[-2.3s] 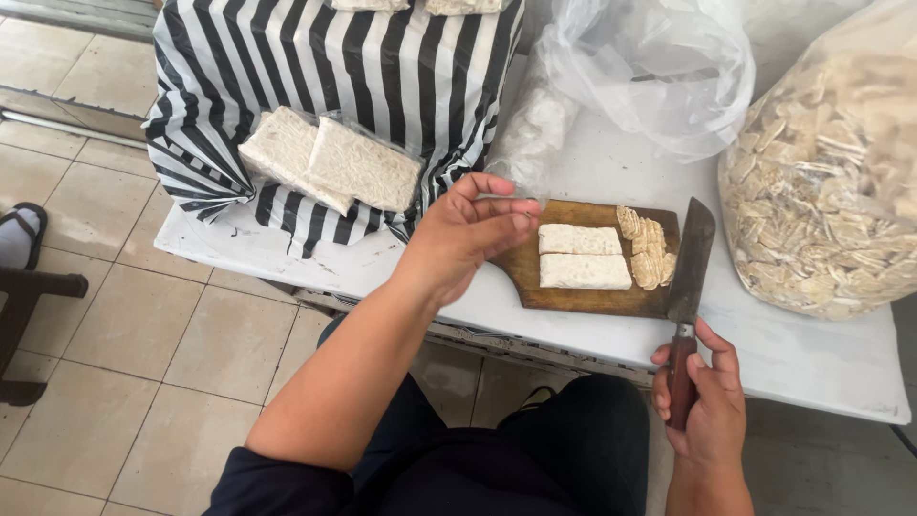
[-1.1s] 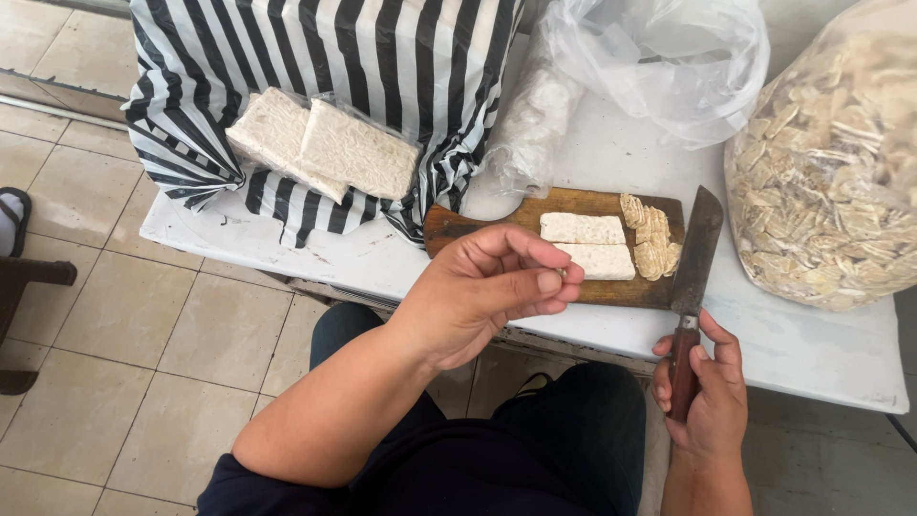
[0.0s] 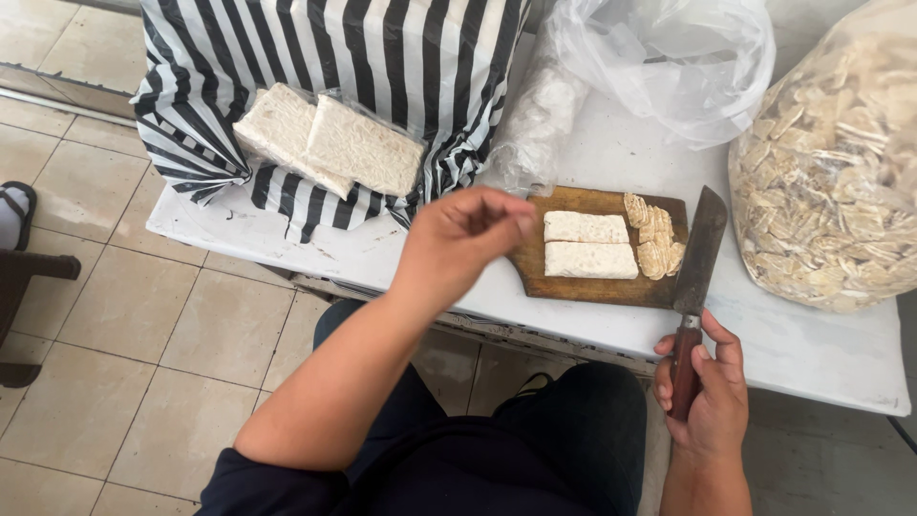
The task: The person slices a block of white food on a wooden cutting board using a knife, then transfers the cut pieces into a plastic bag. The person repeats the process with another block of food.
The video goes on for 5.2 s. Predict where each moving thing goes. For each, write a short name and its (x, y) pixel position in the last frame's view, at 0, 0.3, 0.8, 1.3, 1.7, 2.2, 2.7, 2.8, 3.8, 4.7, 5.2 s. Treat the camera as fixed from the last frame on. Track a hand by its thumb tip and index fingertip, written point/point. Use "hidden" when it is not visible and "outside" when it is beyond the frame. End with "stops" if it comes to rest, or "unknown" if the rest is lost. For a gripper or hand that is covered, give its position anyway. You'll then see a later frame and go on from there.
knife with wooden handle: (693, 301) (692, 300) (692, 300) (690, 300) (690, 300) (687, 301) (659, 310) (661, 310) (654, 304) (658, 307) (649, 296)
left hand: (524, 226)/(531, 221) (506, 195)/(513, 179) (485, 183)/(492, 162) (514, 181)/(515, 174) (520, 172)/(519, 169) (531, 195)/(534, 181) (611, 278)/(614, 228) (609, 277)/(614, 227) (619, 268)/(624, 234) stops
right hand: (702, 349)/(702, 312) (701, 346)/(700, 311) (702, 346)/(700, 311) (699, 347)/(700, 312) (700, 347)/(700, 311) (699, 347)/(698, 311) (680, 353)/(667, 316) (680, 351)/(666, 313) (675, 344)/(664, 301) (682, 356)/(663, 300) (670, 339)/(653, 291)

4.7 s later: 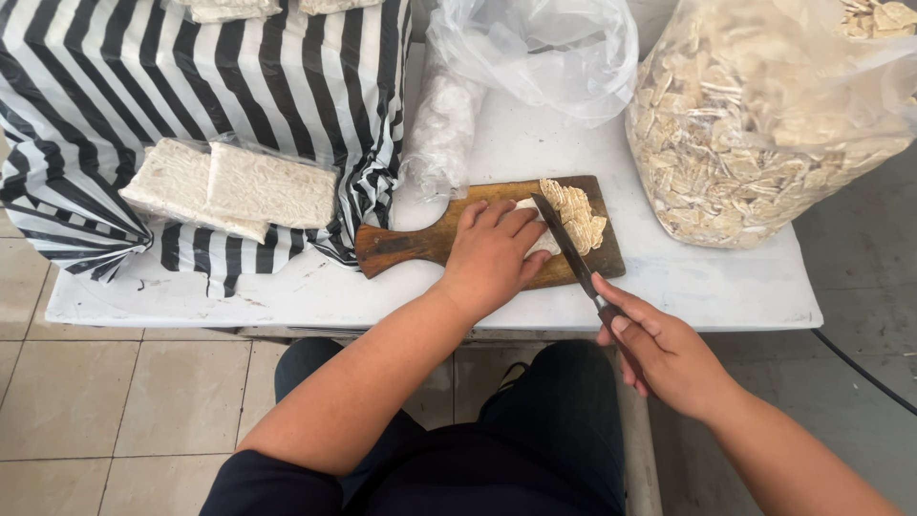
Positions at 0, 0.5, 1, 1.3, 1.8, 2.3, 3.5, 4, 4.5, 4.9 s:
knife with wooden handle: (589, 285) (579, 276) (612, 322) (598, 301) (591, 290) (601, 320) (577, 285) (620, 324) (590, 300) (572, 281)
right hand: (618, 326)/(592, 277) (605, 312)/(583, 271) (641, 360)/(619, 316) (628, 343)/(608, 296) (620, 330)/(598, 285) (629, 355)/(600, 310) (602, 318)/(581, 276) (655, 367)/(631, 317) (620, 339)/(597, 293) (597, 318)/(576, 275)

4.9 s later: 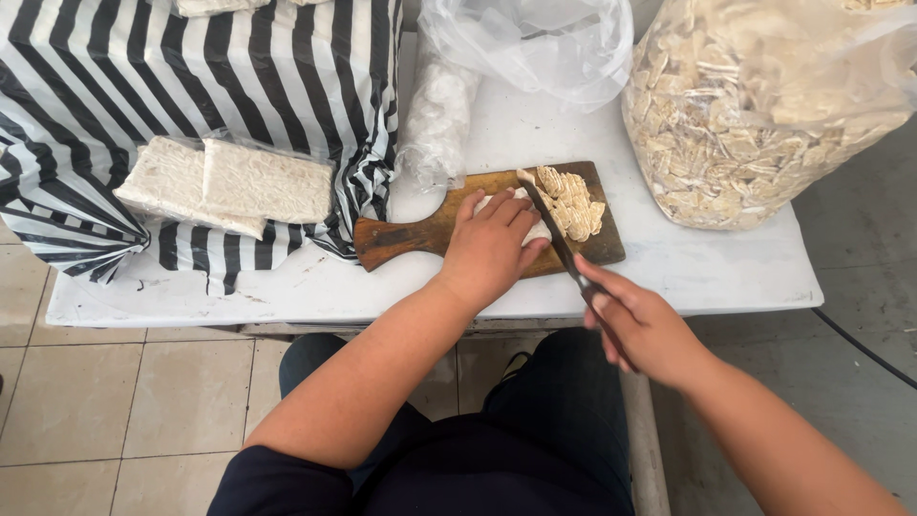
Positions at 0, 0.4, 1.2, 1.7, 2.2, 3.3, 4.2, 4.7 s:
knife with wooden handle: (573, 267) (601, 310) (585, 280) (601, 315) (595, 284) (614, 306) (589, 308) (591, 288)
right hand: (600, 302)/(578, 261) (627, 344)/(605, 303) (612, 314)/(588, 271) (630, 351)/(604, 309) (624, 323)/(602, 278) (642, 343)/(618, 295) (609, 341)/(587, 297) (616, 324)/(594, 277)

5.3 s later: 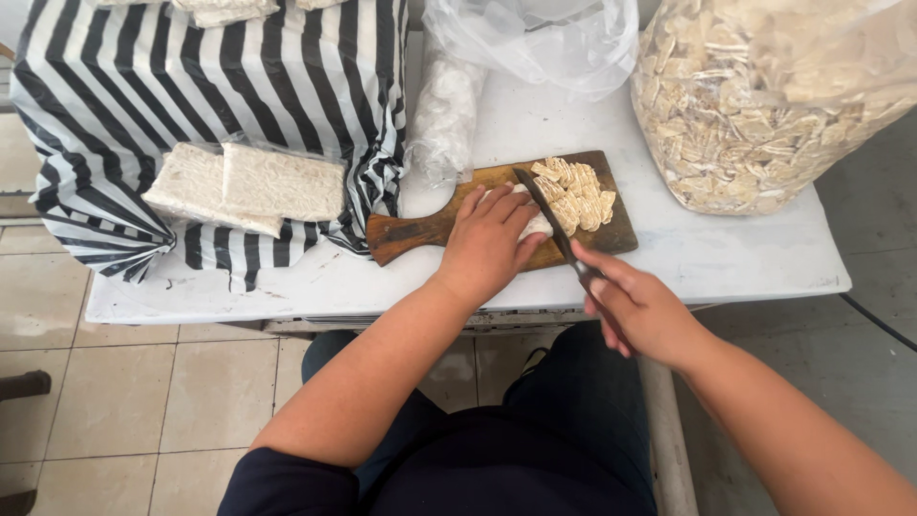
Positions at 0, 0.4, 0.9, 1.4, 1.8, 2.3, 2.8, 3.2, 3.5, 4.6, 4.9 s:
knife with wooden handle: (572, 257) (625, 322) (592, 281) (589, 287) (616, 300) (584, 266) (603, 312) (608, 286) (587, 271) (594, 280) (580, 270)
right hand: (596, 285)/(573, 246) (655, 356)/(627, 313) (615, 311)/(597, 271) (612, 318)/(589, 277) (646, 338)/(621, 290) (608, 295)/(587, 260) (629, 345)/(602, 304) (638, 324)/(613, 276) (609, 298)/(588, 260) (618, 313)/(597, 271) (602, 298)/(581, 257)

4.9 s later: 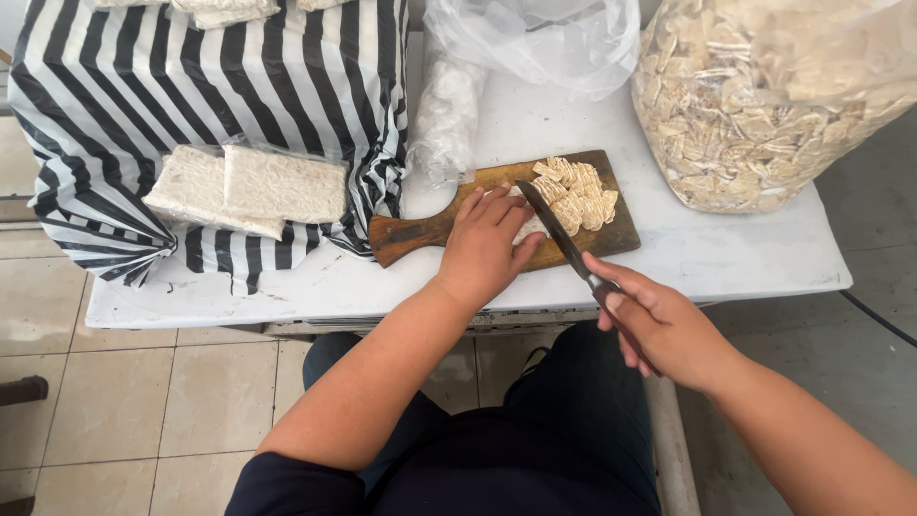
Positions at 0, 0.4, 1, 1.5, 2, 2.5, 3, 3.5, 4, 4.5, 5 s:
knife with wooden handle: (585, 269) (585, 283) (599, 280) (561, 251) (629, 328) (587, 271) (561, 252) (632, 326) (579, 271) (557, 254) (632, 324)
right hand: (606, 298)/(585, 257) (606, 313)/(584, 272) (625, 310)/(600, 267) (585, 278)/(562, 241) (665, 361)/(633, 315) (609, 299)/(584, 258) (582, 279)/(561, 246) (664, 360)/(633, 312) (601, 299)/(580, 261) (581, 283)/(557, 245) (665, 357)/(633, 309)

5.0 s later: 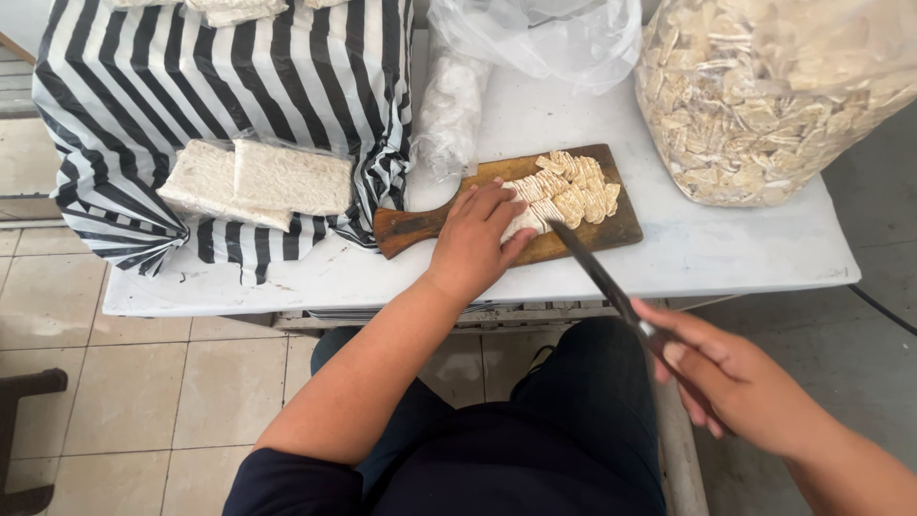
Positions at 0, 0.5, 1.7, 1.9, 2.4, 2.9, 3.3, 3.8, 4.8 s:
knife with wooden handle: (633, 315) (576, 262) (582, 267) (577, 263) (584, 287) (597, 275) (571, 261) (599, 308) (549, 244)
right hand: (666, 348)/(635, 300) (598, 289)/(577, 253) (605, 295)/(583, 258) (601, 291)/(577, 252) (607, 317)/(583, 275) (624, 310)/(599, 265) (594, 288)/(574, 252) (624, 342)/(600, 300) (573, 271)/(549, 233)

